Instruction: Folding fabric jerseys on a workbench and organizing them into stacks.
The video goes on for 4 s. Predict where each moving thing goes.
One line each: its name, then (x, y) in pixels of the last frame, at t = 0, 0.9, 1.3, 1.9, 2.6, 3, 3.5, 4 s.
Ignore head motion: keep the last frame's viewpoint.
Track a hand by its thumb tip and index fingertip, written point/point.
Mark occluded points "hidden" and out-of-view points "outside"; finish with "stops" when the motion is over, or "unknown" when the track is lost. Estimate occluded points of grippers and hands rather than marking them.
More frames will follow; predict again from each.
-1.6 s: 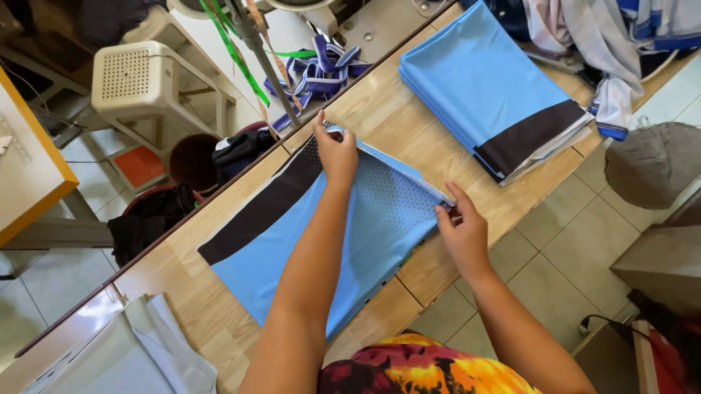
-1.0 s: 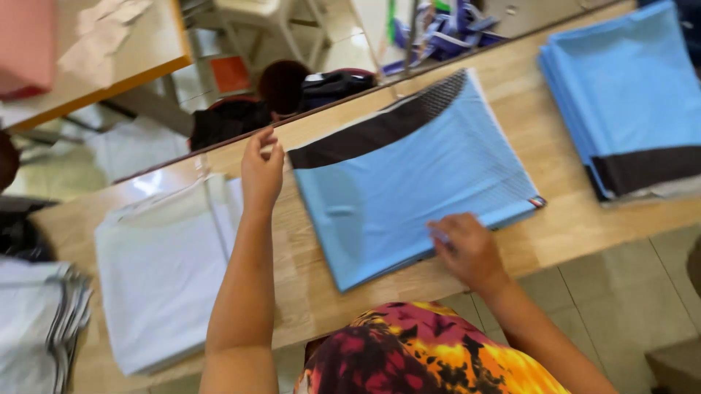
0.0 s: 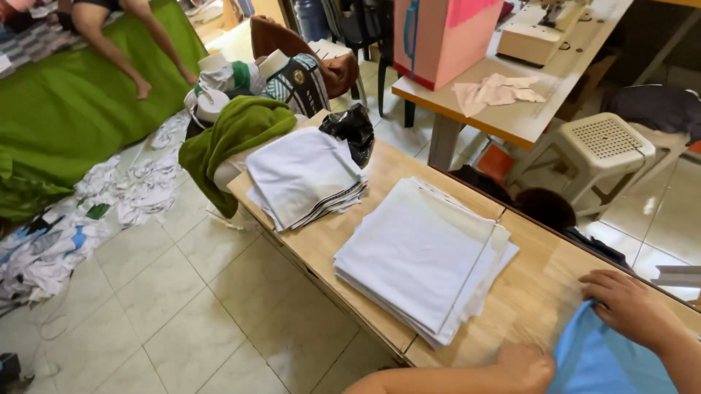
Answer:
light blue jersey with black side panel: (608, 361) outside outside outside (613, 379) (611, 379) (624, 376) outside
left hand: (539, 368)/(541, 368) outside outside (482, 355)/(495, 358) (622, 282)/(621, 271) (576, 326)/(555, 299) (591, 338)/(614, 312) outside
right hand: (592, 305)/(583, 299) outside unknown

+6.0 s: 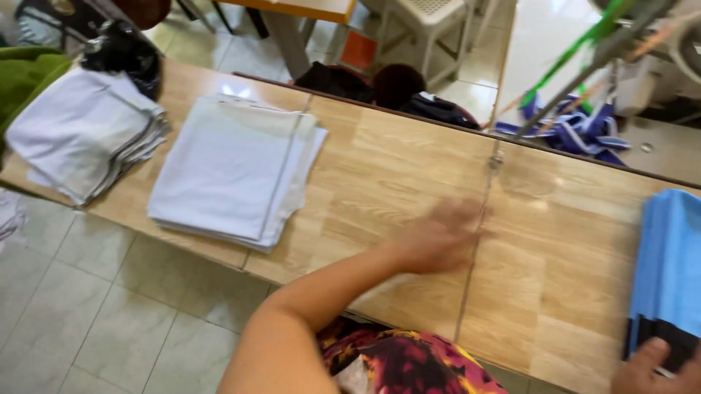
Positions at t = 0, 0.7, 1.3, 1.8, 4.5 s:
light blue jersey with black side panel: (681, 274) hidden hidden hidden (463, 271)
light blue jersey with black side panel: (232, 170) (175, 151) (114, 129) (161, 145) (308, 195)
left hand: (470, 263)/(494, 234) (246, 185)/(240, 189) (66, 144)/(34, 121) (243, 126)/(243, 119) (98, 220)/(115, 206)
right hand: (660, 343)/(698, 348) (238, 195)/(251, 180) (234, 189)/(235, 189) (250, 139)/(251, 136) unknown

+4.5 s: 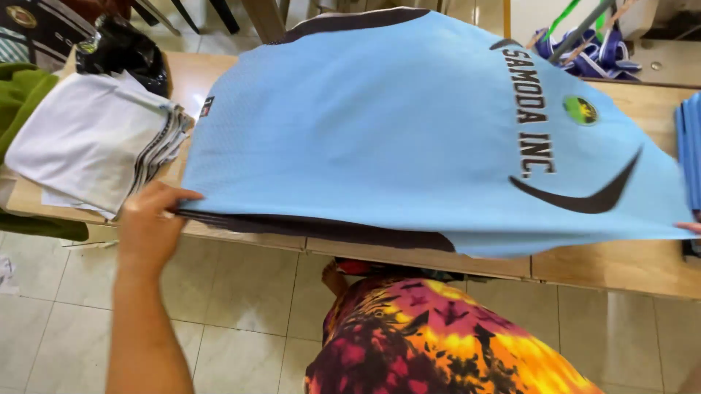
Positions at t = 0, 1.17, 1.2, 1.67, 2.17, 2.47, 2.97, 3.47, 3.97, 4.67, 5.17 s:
light blue jersey with black side panel: (411, 142) (420, 164) (421, 163) (398, 148) (403, 77) (408, 145) (407, 157) (397, 158) (392, 149) stops
left hand: (182, 215)/(199, 196) (241, 133)/(233, 135) (241, 134)/(234, 136) (179, 56)/(173, 47) (124, 104)/(116, 82) (204, 178)/(208, 163) (195, 196)/(205, 181) (229, 91)/(232, 84) (233, 85)/(235, 81) (233, 71)/(226, 63) (231, 70)/(231, 64)

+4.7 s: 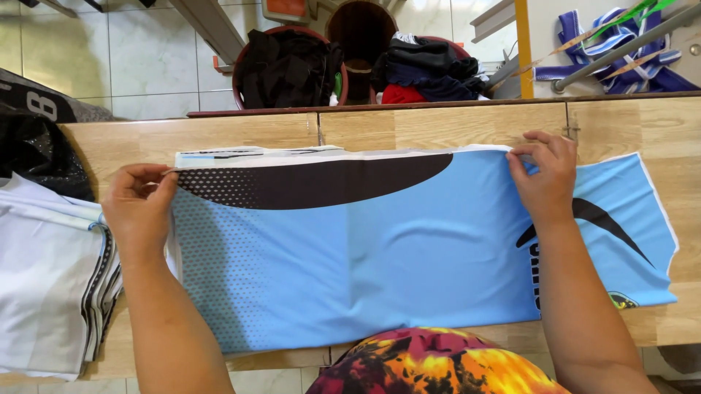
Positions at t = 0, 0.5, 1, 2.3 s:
left hand: (173, 174)/(161, 168) (171, 173)/(168, 167) (170, 175)/(165, 170) (282, 232)/(248, 187)
right hand: (512, 151)/(516, 151) (513, 153)/(512, 151) (509, 149)/(511, 149) (600, 200)/(643, 180)

